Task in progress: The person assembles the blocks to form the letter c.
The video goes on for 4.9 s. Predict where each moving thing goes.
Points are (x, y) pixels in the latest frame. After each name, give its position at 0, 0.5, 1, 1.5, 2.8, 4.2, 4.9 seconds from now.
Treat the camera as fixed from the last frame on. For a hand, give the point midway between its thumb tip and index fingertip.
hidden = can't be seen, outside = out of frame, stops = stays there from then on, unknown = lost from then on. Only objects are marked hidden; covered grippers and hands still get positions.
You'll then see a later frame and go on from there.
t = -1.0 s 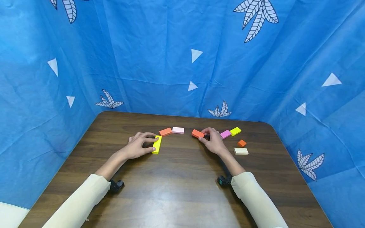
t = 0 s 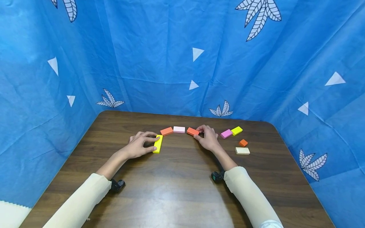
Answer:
right hand: (195, 134) (194, 133) (194, 133) (194, 133) (228, 147) (245, 154) (243, 153)

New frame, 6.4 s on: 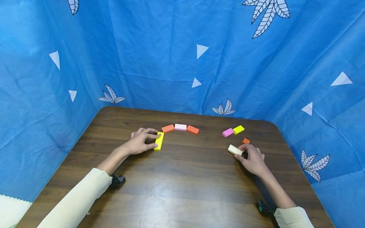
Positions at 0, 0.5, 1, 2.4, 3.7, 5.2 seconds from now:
cream rectangular block: (235, 151) (233, 151) (228, 152) (209, 151) (184, 155) (165, 156)
right hand: (238, 154) (236, 154) (231, 155) (212, 154) (186, 159) (166, 161)

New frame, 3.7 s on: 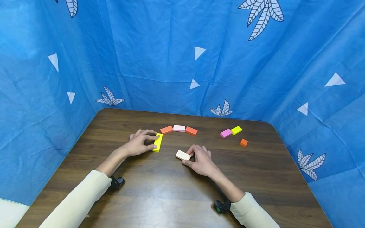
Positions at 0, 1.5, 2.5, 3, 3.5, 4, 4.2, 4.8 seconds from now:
cream rectangular block: (183, 156) (164, 157) stops
right hand: (184, 160) (164, 161) (160, 159) (177, 153) (203, 147) (220, 138) (226, 132) (228, 132)

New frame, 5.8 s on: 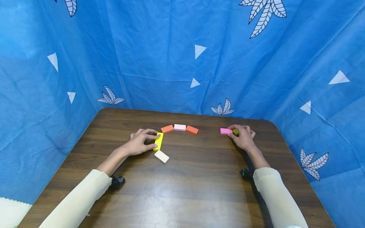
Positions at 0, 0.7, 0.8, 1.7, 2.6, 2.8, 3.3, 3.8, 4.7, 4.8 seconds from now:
bright pink rectangular block: (226, 131) (224, 131) (224, 132) (219, 136) (213, 141) (212, 143) (210, 144) (205, 147) (196, 152) (195, 152)
right hand: (229, 131) (228, 132) (227, 132) (223, 136) (216, 142) (215, 144) (212, 146) (207, 149) (198, 154) (197, 154)

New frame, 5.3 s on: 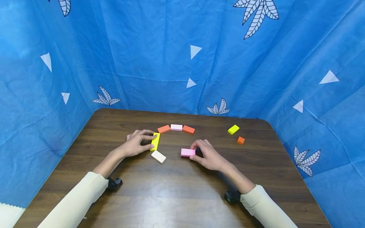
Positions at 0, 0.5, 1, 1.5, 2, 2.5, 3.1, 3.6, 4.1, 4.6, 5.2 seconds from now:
bright pink rectangular block: (188, 153) (183, 154) (179, 156) (176, 158) (174, 160) (174, 161) stops
right hand: (190, 155) (185, 156) (181, 158) (178, 161) (177, 163) (176, 164) (174, 165) (173, 165) (183, 162) (202, 154) (217, 146)

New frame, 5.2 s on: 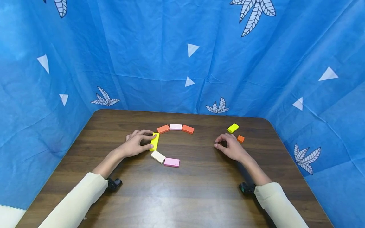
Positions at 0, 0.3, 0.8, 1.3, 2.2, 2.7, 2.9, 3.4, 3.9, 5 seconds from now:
short yellow block: (233, 128) (233, 128) (232, 129) (233, 128) (232, 130) (233, 129) (234, 130) (234, 130) (231, 130) (227, 133)
right hand: (216, 145) (223, 137) (234, 129) (236, 128) (235, 130) (235, 130) (236, 130) (236, 130) (234, 131) (229, 133)

